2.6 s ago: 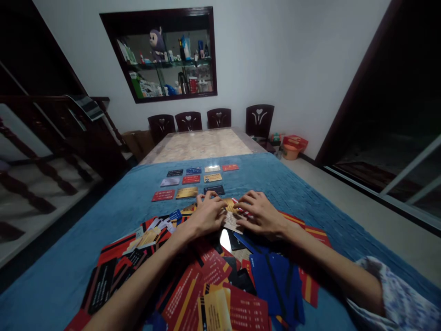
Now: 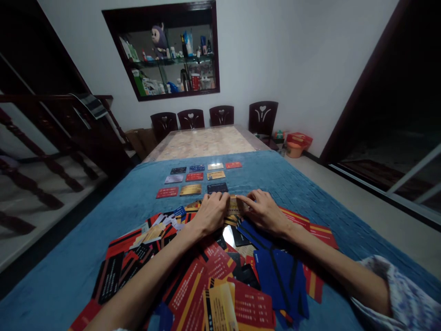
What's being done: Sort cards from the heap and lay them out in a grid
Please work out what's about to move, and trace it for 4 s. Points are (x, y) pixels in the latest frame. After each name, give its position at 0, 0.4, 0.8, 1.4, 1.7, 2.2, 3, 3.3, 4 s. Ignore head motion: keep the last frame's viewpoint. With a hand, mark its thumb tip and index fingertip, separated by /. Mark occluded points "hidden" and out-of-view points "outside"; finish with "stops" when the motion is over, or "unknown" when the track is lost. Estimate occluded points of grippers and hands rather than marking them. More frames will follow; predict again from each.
cream printed card: (234, 204) (234, 204) (235, 205) (235, 205) (235, 205) (235, 205) (226, 184) (223, 176) (217, 167)
left hand: (222, 208)/(228, 204) (220, 210)/(227, 203) (224, 211)/(227, 204) (225, 214)/(228, 202) (225, 213)/(227, 203) (224, 211)/(224, 205) (216, 192)/(215, 189) (214, 183)/(213, 182) (209, 173)/(210, 171)
right hand: (245, 209)/(235, 196) (245, 212)/(235, 195) (244, 210)/(235, 195) (244, 213)/(238, 196) (243, 213)/(238, 197) (243, 214)/(239, 199) (234, 191)/(232, 181) (231, 183)/(229, 175) (223, 172)/(225, 169)

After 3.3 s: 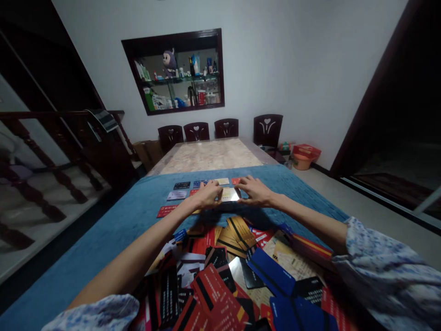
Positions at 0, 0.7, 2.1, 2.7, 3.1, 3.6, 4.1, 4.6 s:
cream printed card: (229, 194) (223, 183) stops
left hand: (220, 202)/(219, 200) (214, 189)/(215, 188) (214, 186)/(216, 186) (214, 186)/(216, 185) (214, 183)/(215, 180) (210, 189)/(214, 186) (215, 208)/(222, 202) (224, 227)/(237, 217)
right hand: (238, 202)/(236, 192) (230, 188)/(231, 185) (228, 185)/(227, 183) (228, 185)/(227, 183) (229, 182)/(227, 176) (241, 187)/(235, 181) (253, 201)/(248, 197) (252, 220)/(247, 216)

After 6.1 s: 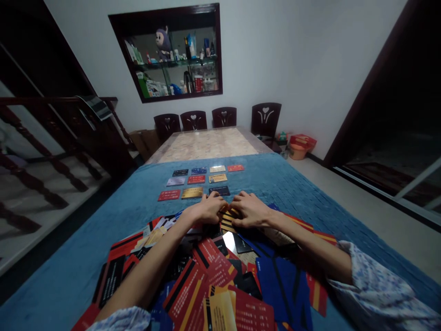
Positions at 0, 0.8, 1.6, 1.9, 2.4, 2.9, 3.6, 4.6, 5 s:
gold card with black stripe: (229, 212) (229, 211) (229, 199) (228, 199) (227, 202) (227, 202) (225, 200) (197, 192) (191, 193)
left hand: (217, 218)/(225, 215) (219, 216)/(219, 218) (215, 204)/(224, 206) (217, 204)/(223, 201) (218, 202)/(222, 200) (218, 202)/(222, 199) (215, 206)/(217, 201) (189, 198)/(191, 196) (183, 199)/(185, 196)
right hand: (233, 222)/(233, 215) (235, 220)/(233, 214) (238, 202)/(231, 198) (239, 203)/(233, 200) (236, 212)/(232, 200) (237, 212)/(231, 198) (234, 206)/(233, 196) (208, 198)/(209, 192) (200, 198)/(203, 193)

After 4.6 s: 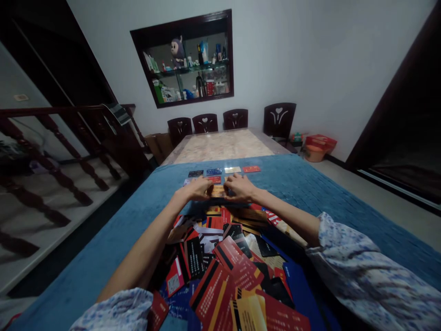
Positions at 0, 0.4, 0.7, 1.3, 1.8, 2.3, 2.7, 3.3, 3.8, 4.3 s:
blue card with black stripe: (283, 244) (283, 244) (283, 244) (283, 244) (283, 244) (283, 244) (283, 244) (283, 244) (283, 244) (295, 240)
right hand: (226, 198)/(227, 192) (218, 198)/(219, 193) (218, 198)/(219, 193) (219, 198)/(219, 192) (219, 198)/(220, 192) (220, 197)/(219, 189) (238, 180)/(237, 181) (271, 192)/(270, 196) (286, 218)/(285, 218) (291, 220)/(288, 217)

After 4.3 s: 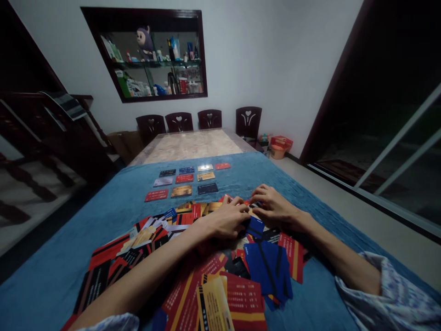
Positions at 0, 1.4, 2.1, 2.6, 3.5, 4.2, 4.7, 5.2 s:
blue card with black stripe: (254, 225) (253, 211) (251, 200) (251, 196) (249, 192) (237, 192) (215, 186) (195, 174)
left hand: (242, 229)/(247, 225) (244, 216)/(245, 220) (240, 199)/(246, 202) (238, 196)/(245, 192) (237, 199)/(242, 188) (227, 201)/(230, 187) (204, 195)/(209, 184) (188, 185)/(192, 175)
right hand: (252, 209)/(250, 207) (260, 214)/(257, 214) (262, 197)/(256, 198) (262, 198)/(253, 191) (257, 198)/(253, 186) (245, 199)/(241, 186) (223, 193)/(219, 182) (204, 182)/(203, 173)

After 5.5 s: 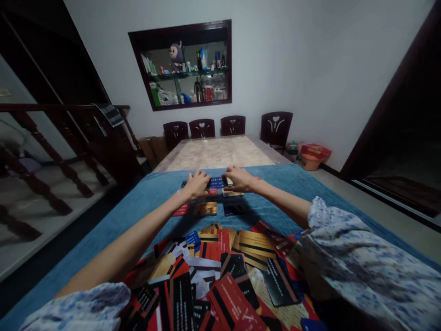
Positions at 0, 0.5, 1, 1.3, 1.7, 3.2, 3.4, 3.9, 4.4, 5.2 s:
red card with stripe: hidden hidden hidden hidden hidden hidden (344, 262) (344, 262) (348, 260) (343, 250)
right hand: (224, 190)/(224, 181) (218, 185)/(217, 178) (217, 186)/(216, 181) (217, 187)/(216, 182) (218, 185)/(216, 182) (288, 207)/(285, 208) (307, 219)/(305, 221) (342, 243)/(335, 242) (334, 253)/(330, 247) (347, 251)/(325, 242)

